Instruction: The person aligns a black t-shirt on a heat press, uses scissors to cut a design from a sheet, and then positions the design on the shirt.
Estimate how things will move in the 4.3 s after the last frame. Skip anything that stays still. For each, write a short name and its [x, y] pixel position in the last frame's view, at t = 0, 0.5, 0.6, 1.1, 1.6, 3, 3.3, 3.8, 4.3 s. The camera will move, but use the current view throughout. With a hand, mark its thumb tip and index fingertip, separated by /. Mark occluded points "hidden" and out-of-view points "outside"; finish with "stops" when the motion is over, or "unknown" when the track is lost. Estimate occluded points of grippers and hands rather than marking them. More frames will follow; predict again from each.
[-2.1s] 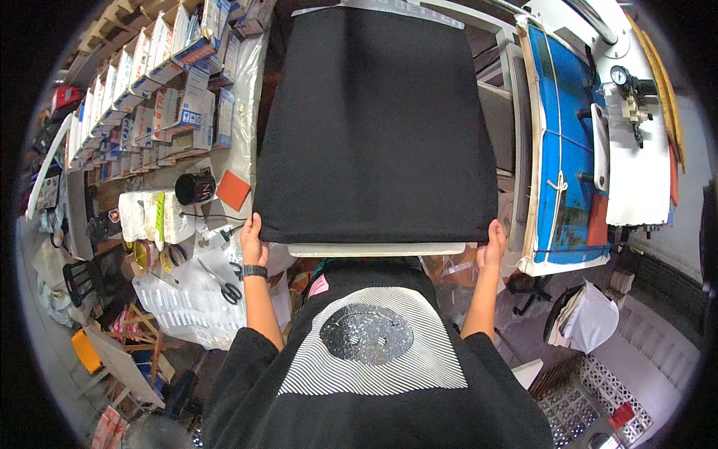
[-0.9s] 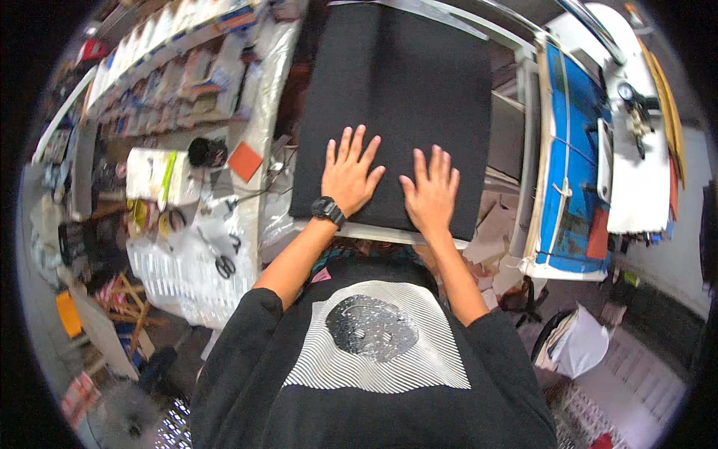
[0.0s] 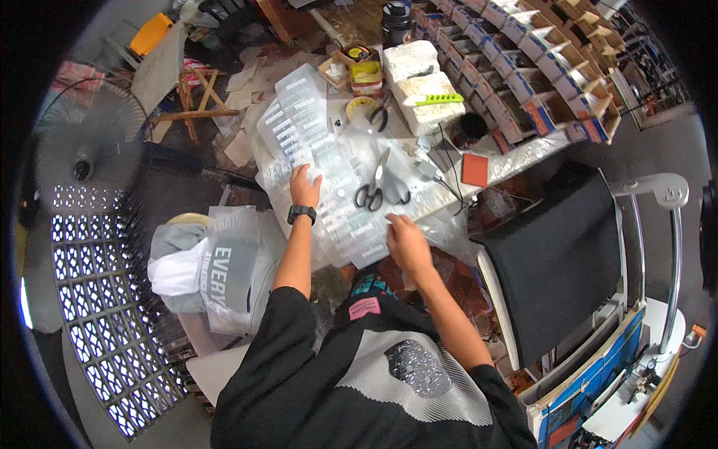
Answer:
large black-handled scissors: [374, 186] [384, 180] [378, 180] [393, 223] [405, 259] [366, 265] [357, 260] [340, 251] [337, 245]
translucent transfer sheet with white logo: [357, 168] [353, 169] [344, 169] [322, 201] [316, 146] [192, 145] [195, 146] [179, 172] [229, 199]
left hand: [324, 177]/[313, 164] [332, 179]/[329, 178] [328, 187]/[328, 187] [321, 197]/[286, 158] [290, 201]/[274, 121] unknown
right hand: [394, 230]/[395, 220] [374, 195]/[394, 179] [374, 196]/[390, 184] [390, 247]/[392, 223] [402, 315]/[378, 245] [315, 338]/[333, 231] [307, 326]/[330, 226] [290, 315]/[322, 230] [291, 298]/[318, 229]

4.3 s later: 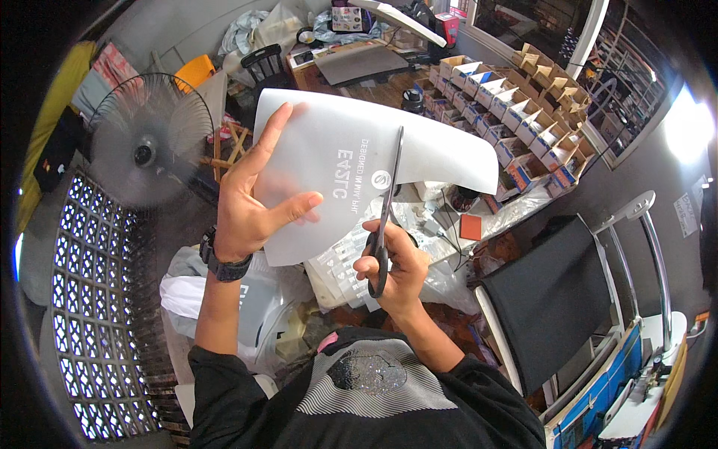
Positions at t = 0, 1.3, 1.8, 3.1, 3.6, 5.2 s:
large black-handled scissors: [385, 224] [388, 320] [385, 322] [357, 301] [357, 301] [364, 245]
translucent transfer sheet with white logo: [348, 168] [358, 270] [370, 258] [346, 271] [346, 271] [328, 232]
left hand: [317, 198]/[289, 107] [351, 278]/[331, 274] [348, 261]/[337, 257] [347, 277]/[336, 263] [347, 277]/[336, 264] [336, 248]/[331, 239]
right hand: [347, 264]/[368, 224] [381, 329]/[386, 327] [375, 327]/[376, 319] [346, 307]/[352, 308] [346, 307]/[353, 306] [352, 243]/[356, 247]

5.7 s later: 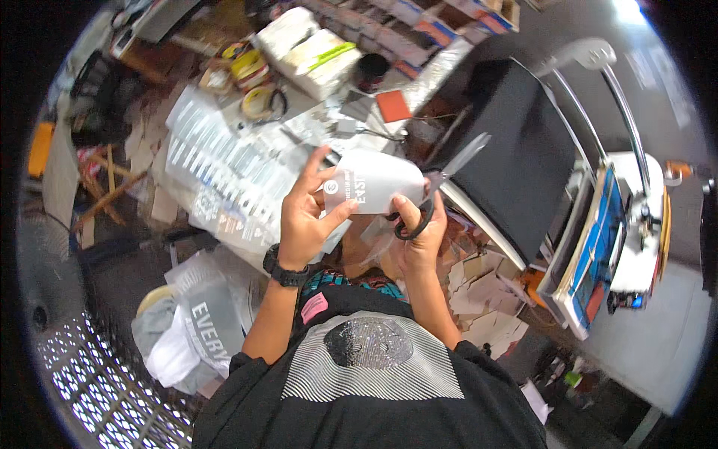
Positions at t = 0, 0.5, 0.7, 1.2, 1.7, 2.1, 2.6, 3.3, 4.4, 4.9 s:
large black-handled scissors: [435, 186] [484, 313] [536, 358] [557, 372] [576, 365] [576, 371] [567, 369] [563, 360] [573, 353] [561, 337]
translucent transfer sheet with white logo: [370, 183] [548, 260] [635, 357] [651, 381] [644, 370] [640, 372] [633, 376] [637, 361] [631, 352] [613, 334]
left hand: [353, 204]/[322, 147] [531, 274]/[554, 254] [611, 359]/[642, 348] [622, 389]/[660, 372] [620, 377]/[658, 363] [616, 377]/[658, 364] [608, 382]/[653, 367] [609, 370]/[656, 349] [600, 361]/[645, 338] [581, 346]/[621, 320]
right hand: [400, 196]/[411, 184] [473, 346]/[460, 314] [506, 388]/[521, 348] [528, 394]/[545, 367] [551, 387]/[565, 359] [551, 391]/[564, 364] [535, 384]/[557, 368] [532, 373]/[553, 359] [556, 364]/[559, 340] [543, 346]/[546, 323]

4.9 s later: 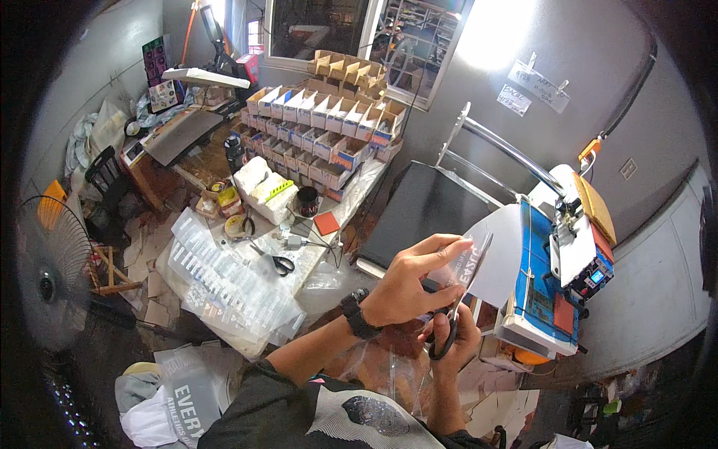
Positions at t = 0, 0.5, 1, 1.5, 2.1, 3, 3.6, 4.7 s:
large black-handled scissors: [458, 305] [448, 302] [435, 305] [448, 343] outside outside outside outside
translucent transfer sheet with white logo: [480, 260] [465, 261] [451, 268] [425, 307] [492, 419] [570, 444] [578, 436] outside
left hand: [461, 289]/[471, 243] [447, 292]/[455, 248] [427, 298]/[437, 259] [421, 329]/[431, 288] [481, 426]/[498, 403] [567, 447]/[573, 441] [576, 442]/[582, 435] outside
right hand: [436, 314]/[440, 304] [431, 316]/[433, 301] [417, 312]/[422, 306] [436, 340]/[437, 338] [491, 435]/[491, 438] outside outside outside

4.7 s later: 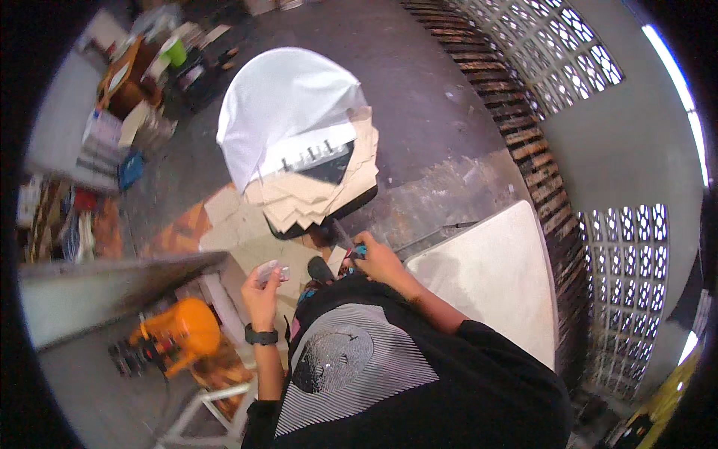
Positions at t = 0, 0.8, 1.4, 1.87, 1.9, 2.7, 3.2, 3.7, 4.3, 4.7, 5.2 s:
large black-handled scissors: [350, 245] [492, 169] [533, 252] [529, 244] [534, 252] [546, 386] [540, 436] outside outside outside outside
translucent transfer sheet with white logo: [271, 273] [426, 114] [573, 145] [588, 188] [590, 196] [605, 339] [561, 415] outside outside outside outside
left hand: [276, 274]/[274, 266] [430, 114]/[427, 113] [572, 147]/[571, 149] [589, 196]/[588, 196] [588, 199]/[587, 198] [606, 337]/[605, 336] [562, 413]/[560, 418] outside outside outside outside
right hand: [347, 263]/[361, 243] [488, 173]/[492, 175] [536, 243]/[532, 249] [534, 241]/[524, 240] [537, 249]/[528, 248] [561, 316]/[556, 314] [544, 432]/[539, 435] outside outside outside outside

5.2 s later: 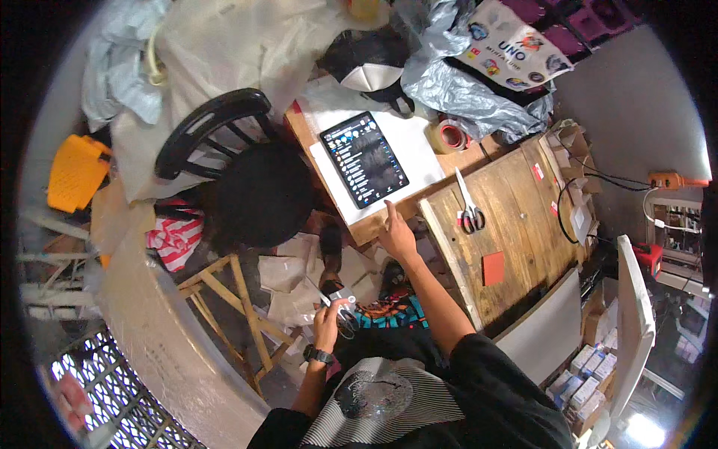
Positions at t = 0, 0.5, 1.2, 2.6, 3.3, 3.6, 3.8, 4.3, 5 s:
large black-handled scissors: [338, 314] [298, 297] [328, 293] [313, 291] [306, 299] [302, 300] [294, 289] [350, 340] [424, 395]
translucent transfer sheet with white logo: [342, 299] [298, 281] [339, 286] [325, 284] [315, 289] [311, 291] [306, 280] [359, 337] [423, 396]
left hand: [330, 303]/[342, 305] [290, 279]/[302, 282] [332, 287]/[340, 288] [319, 284]/[328, 288] [307, 292]/[320, 290] [303, 294]/[316, 292] [300, 285]/[310, 284] [377, 242]/[376, 249] [425, 395]/[421, 393]
right hand: [383, 228]/[387, 201] [383, 220]/[386, 196] [373, 209]/[379, 185] [360, 199]/[366, 175] [359, 153]/[365, 135] [355, 152]/[362, 133] [379, 111]/[387, 91] [398, 315]/[398, 312] [408, 403]/[420, 404]

